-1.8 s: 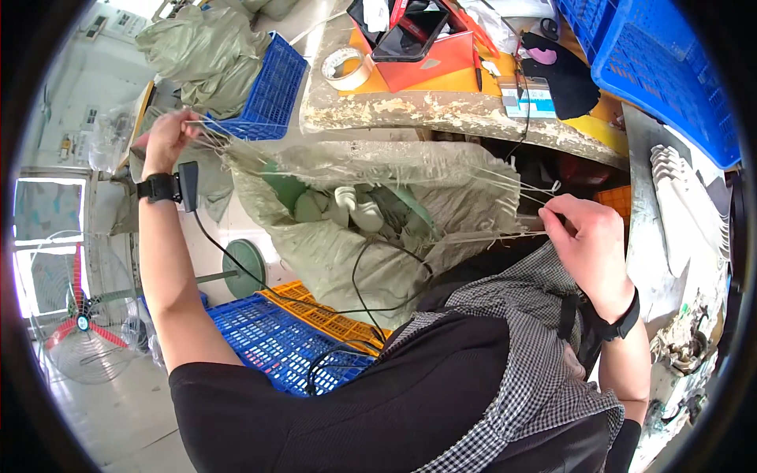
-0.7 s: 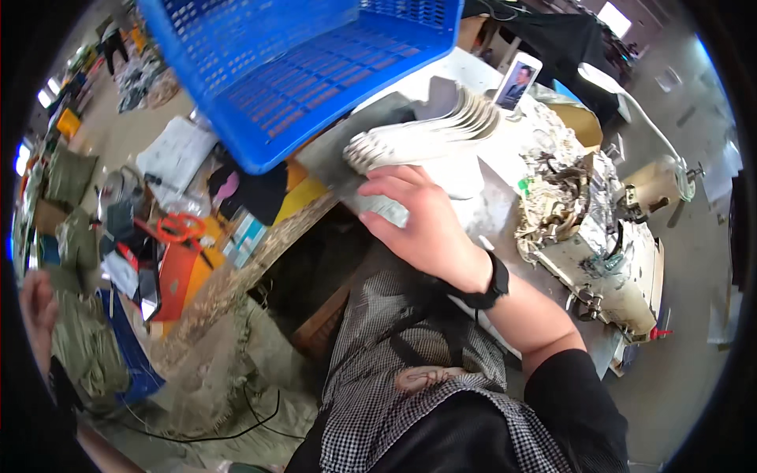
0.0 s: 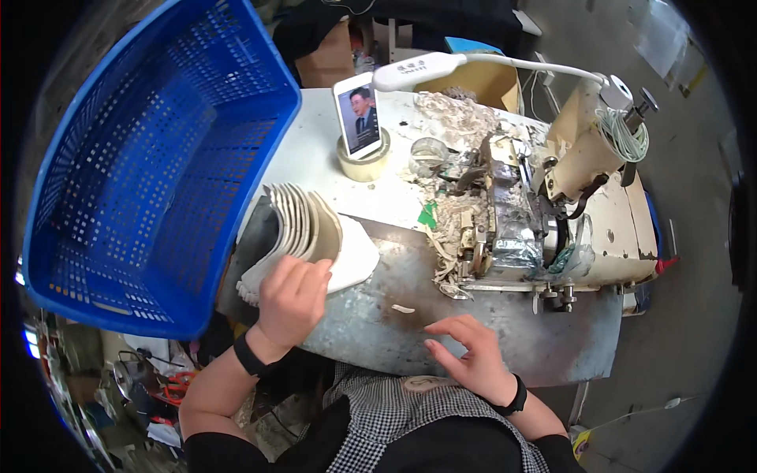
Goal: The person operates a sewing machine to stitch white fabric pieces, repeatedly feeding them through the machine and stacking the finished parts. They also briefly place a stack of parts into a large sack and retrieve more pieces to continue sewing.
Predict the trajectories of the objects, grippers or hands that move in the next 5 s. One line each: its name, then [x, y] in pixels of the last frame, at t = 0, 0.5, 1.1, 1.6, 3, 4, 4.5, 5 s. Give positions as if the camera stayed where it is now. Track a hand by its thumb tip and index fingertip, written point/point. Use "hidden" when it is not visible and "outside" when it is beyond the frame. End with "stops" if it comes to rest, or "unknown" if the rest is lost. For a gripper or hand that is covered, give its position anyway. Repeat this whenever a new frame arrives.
white fabric shoe piece: [341, 254] [419, 306] [339, 260] [338, 251] [462, 310] [524, 311] [493, 314] [462, 257]
left hand: [323, 277]/[328, 264] [375, 360]/[358, 349] [311, 282]/[318, 252] [307, 278]/[274, 239] [495, 234]/[482, 240] [518, 238]/[502, 237] [512, 280]/[508, 268] [491, 216]/[489, 205]
right hand: [429, 350]/[430, 331] [456, 334]/[452, 313] [365, 277]/[366, 268] [383, 278]/[374, 248] [524, 288]/[525, 269] [570, 272]/[567, 259] [554, 331]/[551, 312] [481, 322]/[489, 266]

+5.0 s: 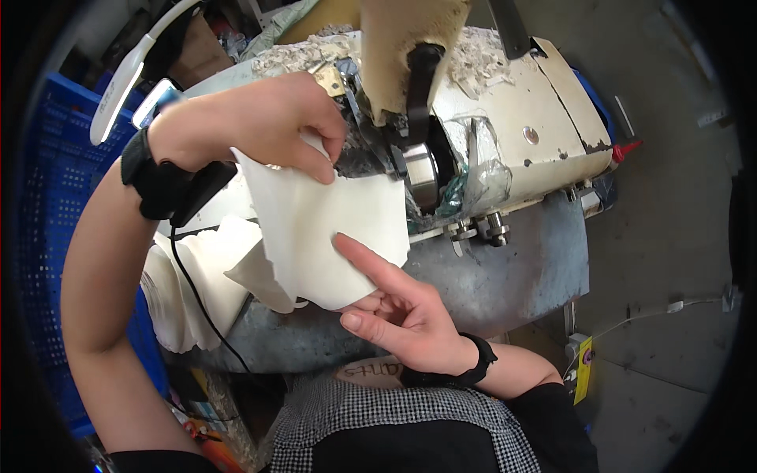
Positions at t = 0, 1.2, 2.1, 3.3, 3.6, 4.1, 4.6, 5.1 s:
white fabric shoe piece: [319, 236] [429, 211] [488, 246] [421, 251] [373, 273] [332, 236] [419, 224] [438, 194]
left hand: [322, 179]/[320, 163] [356, 179]/[342, 174] [424, 232]/[451, 244] [357, 240]/[368, 217] [341, 211]/[339, 194] [338, 154]/[334, 139] [381, 168]/[374, 154] [379, 168]/[364, 184]
right hand: [349, 324]/[345, 243] [481, 219]/[463, 194] [604, 236]/[584, 227] [468, 319]/[463, 296] [410, 411]/[396, 321] [333, 413]/[328, 273] [429, 326]/[543, 239] [510, 220]/[503, 194]

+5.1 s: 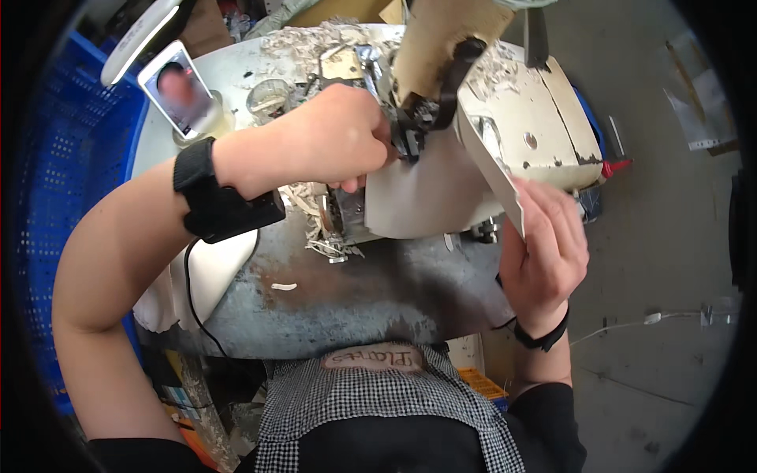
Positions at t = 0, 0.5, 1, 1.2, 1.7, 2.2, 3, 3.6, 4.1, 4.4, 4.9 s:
white fabric shoe piece: [447, 177] [526, 259] [423, 266] [433, 259] [492, 305] [500, 306] [540, 238] [548, 238] stops
white fabric shoe piece: hidden hidden hidden hidden hidden [228, 247] [228, 247] [197, 264] [341, 268] [342, 293] [352, 273]
left hand: [387, 151]/[369, 165] [421, 250]/[403, 255] [351, 176]/[314, 196] [370, 170]/[338, 189] [404, 178]/[420, 250] [432, 262]/[444, 231] [158, 273]/[157, 248] [172, 278]/[166, 284] [203, 286]/[193, 268] [355, 209]/[358, 192] [354, 164]/[337, 175]
right hand: [510, 209]/[508, 183] [556, 319]/[580, 311] [431, 334]/[461, 315] [449, 323]/[494, 300] [474, 389]/[472, 381] [428, 404]/[424, 379] [559, 264]/[563, 255] [493, 310]/[505, 273] [412, 304]/[420, 251] [427, 281]/[436, 222] [421, 248]/[420, 215]

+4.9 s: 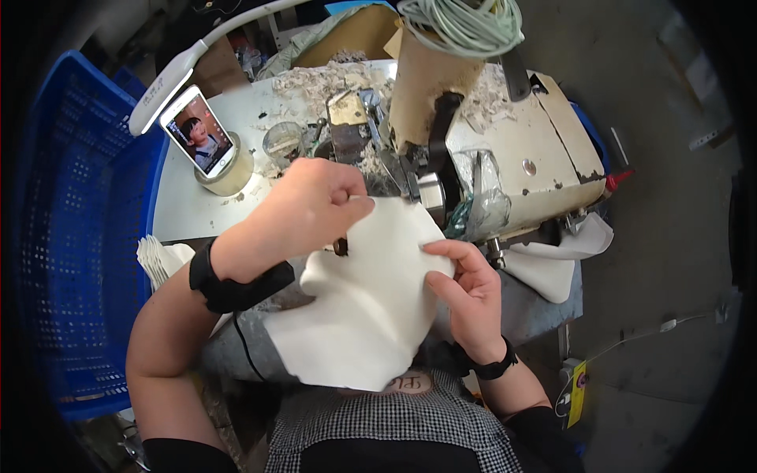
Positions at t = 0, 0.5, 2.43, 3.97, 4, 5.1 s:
white fabric shoe piece: [367, 302] [437, 286] [415, 240] [398, 283] [398, 284] [386, 284]
left hand: [364, 203]/[349, 214] [386, 215]/[364, 214] [381, 195]/[366, 190] [399, 243]/[390, 241] [401, 244]/[389, 239] [359, 220]/[349, 208]
right hand: [429, 277]/[427, 247] [483, 239]/[483, 223] [492, 234]/[470, 209] [467, 309]/[469, 276] [466, 309]/[468, 276] [410, 432]/[382, 333]

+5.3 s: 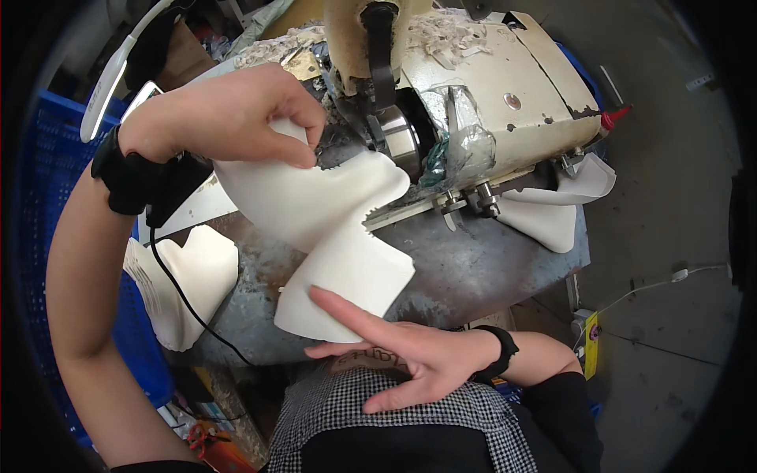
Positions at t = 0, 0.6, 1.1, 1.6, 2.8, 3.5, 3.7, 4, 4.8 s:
white fabric shoe piece: [337, 231] [368, 205] [430, 161] [506, 232] [639, 249] [543, 205] stops
left hand: [307, 162]/[296, 151] [349, 136]/[345, 123] [346, 147]/[335, 164] [378, 219]/[373, 243] [172, 257]/[167, 227] [155, 302]/[142, 281] [158, 296]/[144, 274] [182, 319]/[167, 307] [174, 326]/[166, 312]
right hand: [371, 415]/[323, 289] [374, 360]/[457, 216] [475, 190]/[471, 162] [535, 311]/[559, 298] [663, 291]/[662, 280] [555, 258]/[558, 271] [545, 329]/[557, 311] unknown

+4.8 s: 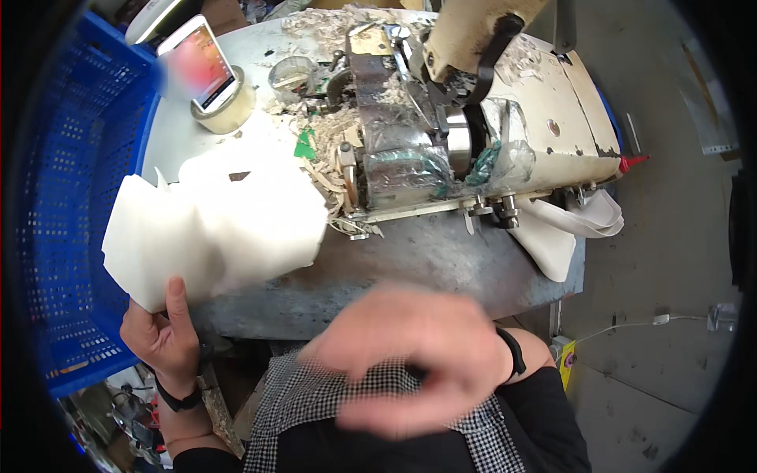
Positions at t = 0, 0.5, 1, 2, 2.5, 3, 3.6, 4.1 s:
white fabric shoe piece: [213, 231] [319, 250] [349, 254] [446, 240] [390, 246] [360, 181] [437, 182] [464, 170]
left hand: [172, 282]/[165, 265] [183, 306]/[171, 246] [365, 172]/[361, 163] [406, 145]/[384, 148] [398, 190]/[392, 175] [375, 115]/[374, 100] [408, 129]/[392, 126] [419, 134]/[389, 143]
right hand: [341, 404]/[329, 368] [400, 264]/[394, 232] [435, 246]/[452, 203] [505, 185]/[520, 161] [470, 272]/[468, 239] [388, 263]/[399, 188] [487, 200]/[489, 168] [532, 144]/[515, 114]

